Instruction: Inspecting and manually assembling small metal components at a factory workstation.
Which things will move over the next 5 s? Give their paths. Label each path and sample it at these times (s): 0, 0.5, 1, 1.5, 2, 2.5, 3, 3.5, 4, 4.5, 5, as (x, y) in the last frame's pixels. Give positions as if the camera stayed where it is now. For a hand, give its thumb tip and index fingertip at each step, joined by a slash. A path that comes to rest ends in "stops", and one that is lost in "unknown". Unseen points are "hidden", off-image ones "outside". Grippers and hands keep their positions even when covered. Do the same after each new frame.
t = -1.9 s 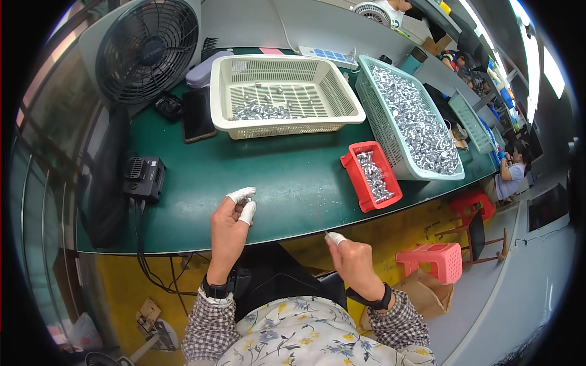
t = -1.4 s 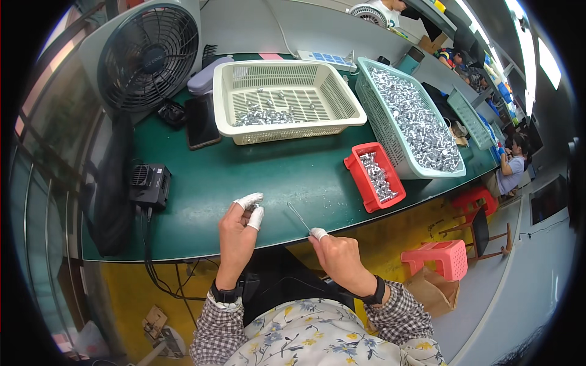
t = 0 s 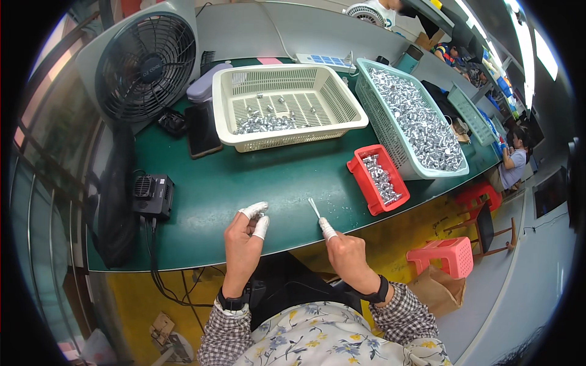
thin metal pick tool: (318, 214) (305, 212) (311, 204) (340, 209) (361, 212) (373, 227) (396, 224) (415, 224) (426, 231) (442, 222) (443, 226)
small silver metal component: (260, 214) (261, 215) (277, 213) (294, 211) (310, 209) (366, 187) (378, 189) (389, 201) (391, 193) hidden hidden
right hand: (328, 241)/(323, 224) (320, 238)/(314, 219) (323, 234)/(318, 218) (344, 244)/(339, 221) (365, 237)/(369, 221) (383, 243)/(385, 234) (404, 237)/(405, 230) (417, 237)/(416, 229) (426, 244)/(425, 240) (436, 228)/(437, 225) (435, 224)/(433, 222)

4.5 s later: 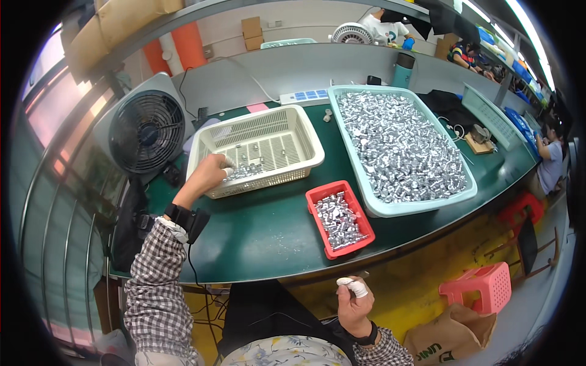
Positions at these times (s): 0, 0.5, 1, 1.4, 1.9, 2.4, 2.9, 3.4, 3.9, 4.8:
thin metal pick tool: (353, 281) (360, 286) (354, 294) (318, 305) (234, 278) (218, 262) (223, 257) (219, 257) (217, 260) (213, 269)
small silver metal component: hidden hidden hidden hidden (194, 258) (206, 246) (209, 244) (208, 246) stops
left hand: (229, 173)/(229, 169) (323, 201)/(330, 197) (321, 208)/(325, 205) (231, 221)/(237, 213) (188, 258)/(198, 251) (202, 249)/(208, 239) (207, 250)/(210, 241) (206, 252)/(209, 243) (205, 253)/(209, 244) (206, 258)/(208, 249)
right hand: (339, 287)/(341, 284) (344, 282)/(343, 279) (338, 293)/(337, 289) (300, 297)/(297, 292) (226, 269)/(219, 261) (209, 257)/(208, 252) (214, 254)/(214, 250) (210, 254)/(211, 251) (210, 256)/(209, 252) (206, 261)/(205, 260)

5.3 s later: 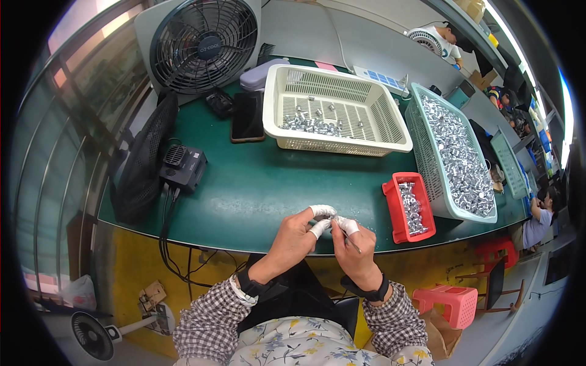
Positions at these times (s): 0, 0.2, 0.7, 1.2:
thin metal pick tool: (346, 237) (344, 237) (349, 240) (359, 241)

